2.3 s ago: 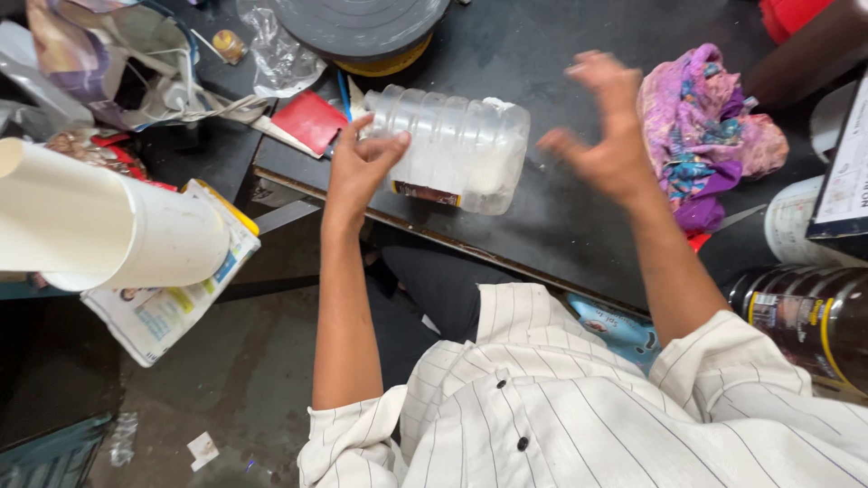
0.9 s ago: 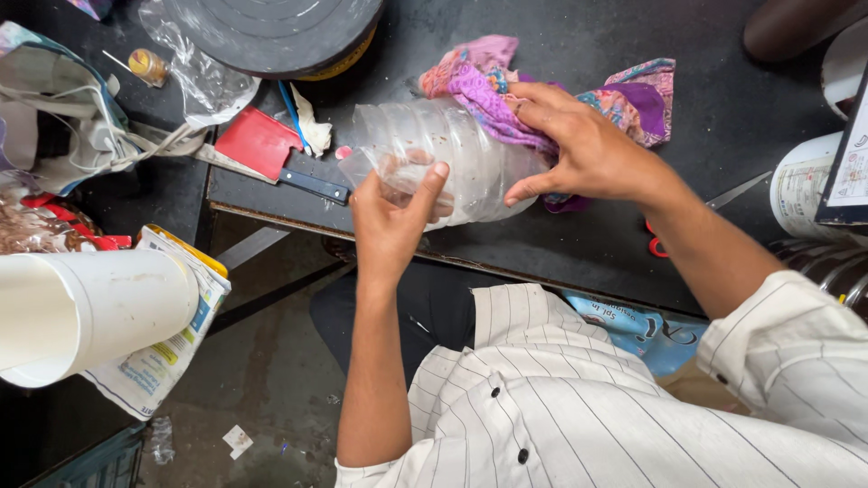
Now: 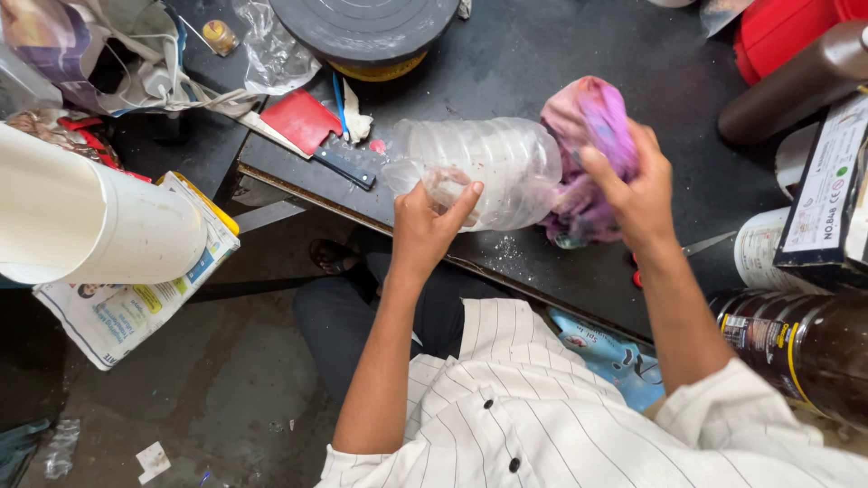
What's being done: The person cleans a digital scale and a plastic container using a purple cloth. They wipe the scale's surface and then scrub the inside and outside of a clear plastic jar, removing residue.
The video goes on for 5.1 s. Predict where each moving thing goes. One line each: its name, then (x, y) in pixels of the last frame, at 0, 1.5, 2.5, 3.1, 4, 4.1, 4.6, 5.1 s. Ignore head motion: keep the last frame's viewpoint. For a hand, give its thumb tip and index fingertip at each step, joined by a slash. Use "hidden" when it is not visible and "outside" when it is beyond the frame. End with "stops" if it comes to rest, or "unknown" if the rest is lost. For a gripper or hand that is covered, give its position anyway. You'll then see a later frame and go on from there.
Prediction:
clear plastic jar with chocolate label: (472, 174) (493, 176) (483, 184) (502, 182) (474, 189) (485, 194) (481, 206) (485, 206)
purple and pink patterned cloth: (589, 160) (607, 179) (604, 173) (614, 199) (621, 193) (618, 201) (611, 202) (598, 196)
clear plastic bag of white powder: (472, 176) (484, 179) (470, 184) (493, 177) hidden hidden hidden (453, 226)
left hand: (477, 185)/(464, 180) (530, 219)/(513, 213) (532, 223)/(512, 217) (507, 223)/(498, 217) (491, 225)/(486, 208) (509, 243)/(506, 230) (491, 259)/(476, 265) (495, 272)/(489, 268)
right hand: (584, 157)/(601, 122) (540, 152)/(542, 133) (482, 95)/(512, 146) (558, 205)/(575, 166) (518, 211)/(518, 159) (515, 162)/(509, 136) (540, 193)/(541, 164) (547, 233)/(557, 199)

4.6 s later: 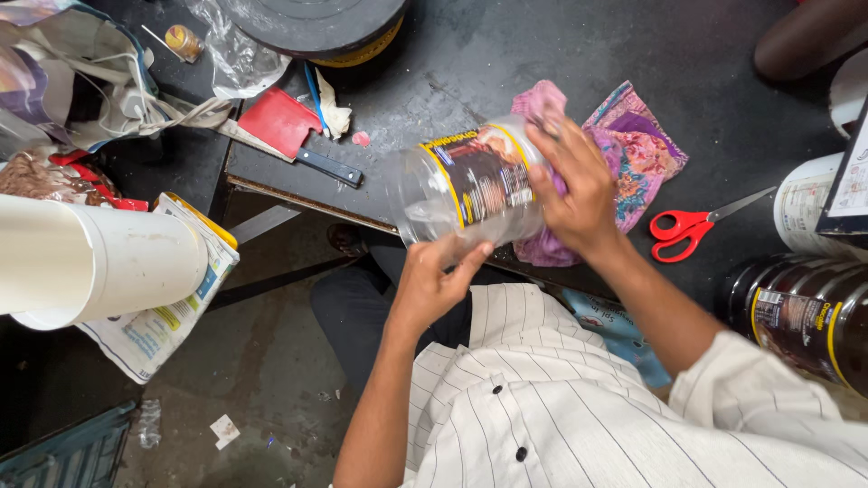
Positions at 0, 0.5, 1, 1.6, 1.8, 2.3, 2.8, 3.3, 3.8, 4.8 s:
clear plastic jar with chocolate label: (469, 187) (472, 188) (477, 167) (476, 127) (459, 149) (470, 167) (464, 170) (495, 176) (477, 192) (459, 147)
purple and pink patterned cloth: (613, 169) (603, 161) (610, 165) (570, 181) (595, 178) (625, 174) (622, 164) (626, 176) (609, 167) (609, 167)
clear plastic bag of white powder: hidden (440, 214) (465, 184) (442, 147) hidden hidden hidden hidden hidden (468, 155)
left hand: (485, 244)/(471, 250) (489, 258)/(483, 254) (510, 249)/(500, 247) (496, 204)/(488, 198) (485, 215)/(473, 175) (495, 214)/(490, 198) (480, 220)/(473, 213) (499, 244)/(488, 231) (462, 202)/(443, 138) (481, 230)/(504, 188)
right hand: (531, 167)/(531, 132) (543, 210)/(551, 171) (492, 188)/(538, 136) (585, 153)/(614, 135) (536, 118)/(553, 76) (545, 142)/(538, 94) (520, 151)/(549, 93) (527, 88)/(520, 69) (514, 291)/(519, 176) (578, 93)/(509, 81)

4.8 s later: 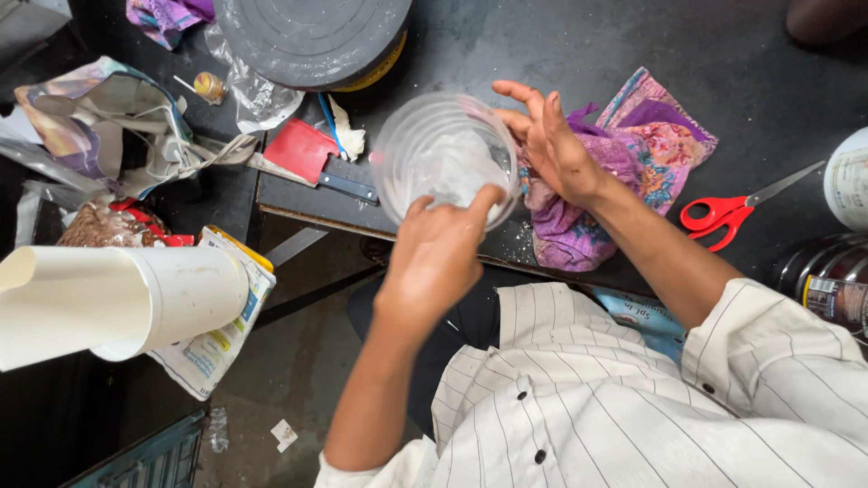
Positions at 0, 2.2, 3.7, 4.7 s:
clear plastic jar with chocolate label: (445, 163) (456, 198) (439, 190) (374, 178)
clear plastic bag of white powder: (454, 169) (480, 179) (440, 194) (384, 168)
left hand: (476, 241)/(493, 199) (535, 235)/(502, 186) (464, 225)/(453, 192) (422, 209)/(415, 185)

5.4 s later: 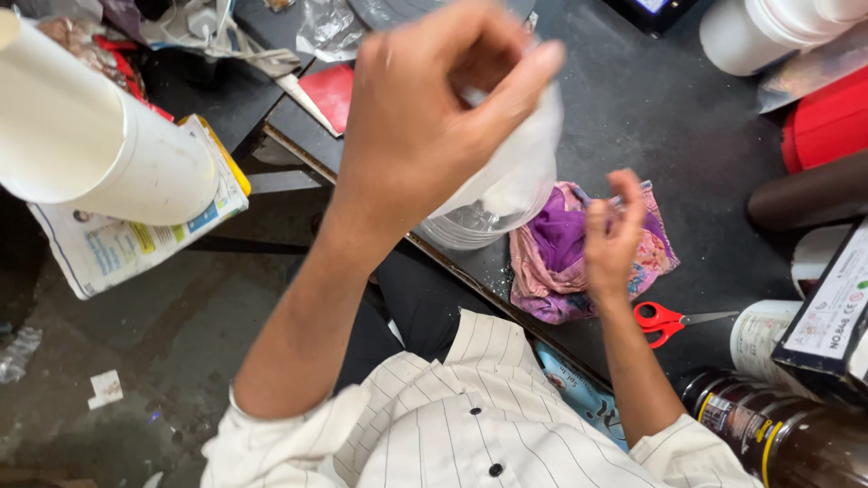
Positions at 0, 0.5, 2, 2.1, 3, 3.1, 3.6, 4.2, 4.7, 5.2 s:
clear plastic jar with chocolate label: (477, 201) (477, 201) (80, 436) (114, 411) (195, 388) (213, 365) (325, 240) (545, 165) (599, 163) (629, 176)
purple and pink patterned cloth: (576, 247) (576, 247) (576, 247) (576, 247) (576, 247) (576, 247) (576, 247) (576, 247) (623, 261) (633, 265)
clear plastic bag of white powder: (513, 149) (714, 85) hidden (605, 136) stops
right hand: (590, 201)/(622, 169) (721, 63)/(742, 49) unknown

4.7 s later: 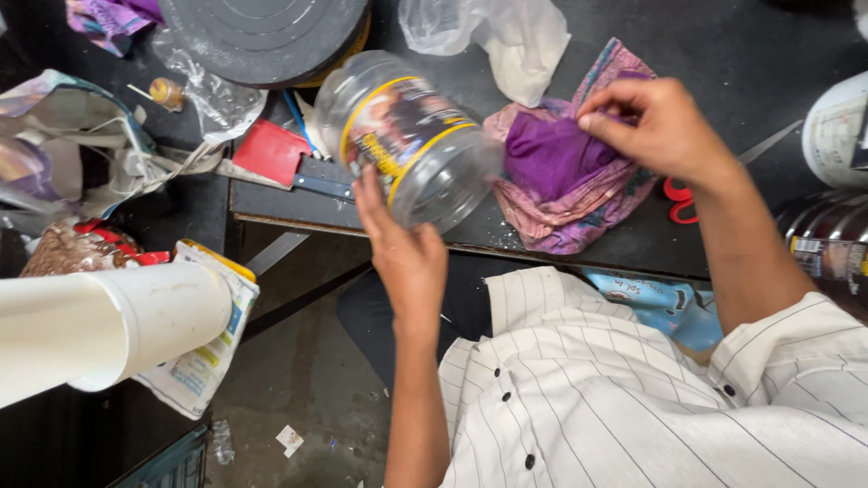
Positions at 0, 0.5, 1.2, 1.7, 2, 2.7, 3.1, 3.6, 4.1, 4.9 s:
clear plastic jar with chocolate label: (407, 141) (426, 145) (432, 117) (428, 122) (405, 113) (414, 96) (434, 111) (452, 75) (433, 122) (460, 112)
purple and pink patterned cloth: (572, 156) (593, 147) (573, 145) (572, 133) (568, 129) (564, 127) (573, 126) (569, 132) (556, 144) (542, 171)
left hand: (418, 224)/(367, 165) (483, 203)/(383, 97) (436, 82)/(359, 37) (430, 74)/(350, 43) (415, 69)/(335, 46) (411, 74)/(329, 76) (423, 32)/(335, 14) (427, 19)/(368, 17) (436, 39)/outside (454, 49)/(401, 20)
right hand: (587, 125)/(584, 112) (587, 204)/(598, 195) (570, 210)/(551, 180) (424, 153)/(412, 121) (415, 142)/(406, 116) (455, 77)/(428, 76) (450, 91)/(435, 93) (432, 116)/(424, 101) (444, 119)/(436, 103) (417, 152)/(410, 128)

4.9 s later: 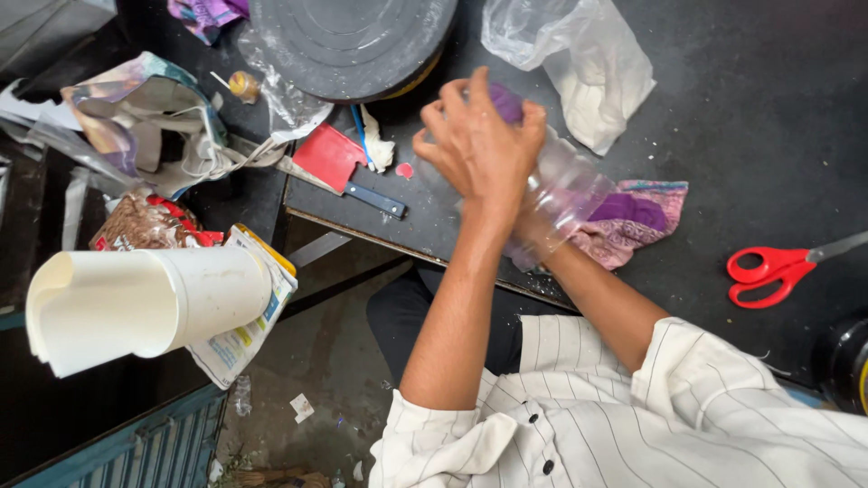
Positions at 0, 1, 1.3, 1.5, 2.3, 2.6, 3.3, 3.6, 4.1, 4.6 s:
clear plastic jar with chocolate label: (526, 174) (529, 176) (532, 174) (530, 174) (532, 173) (532, 174) (531, 160) (549, 143) (537, 133) (519, 174)
purple and pink patterned cloth: (610, 214) (613, 205) (613, 204) (608, 208) (619, 208) (609, 201) (633, 192) (652, 177) (646, 177) (627, 195)
left hand: (532, 108)/(479, 72) (499, 126)/(453, 94) (499, 126)/(452, 92) (497, 128)/(451, 92) (500, 128)/(457, 94) (503, 125)/(461, 90) (479, 132)/(433, 98) (519, 72)/(464, 55) (499, 90)/(451, 69) (518, 114)/(485, 86)
right hand: (478, 183)/(475, 154) (477, 161)/(474, 143) (472, 198)/(470, 183) (465, 196)/(464, 179) (486, 161)/(498, 133) (480, 202)/(476, 167) (492, 174)/(486, 160) (510, 140)/(503, 123) (509, 146)/(496, 133) (489, 212)/(487, 170)

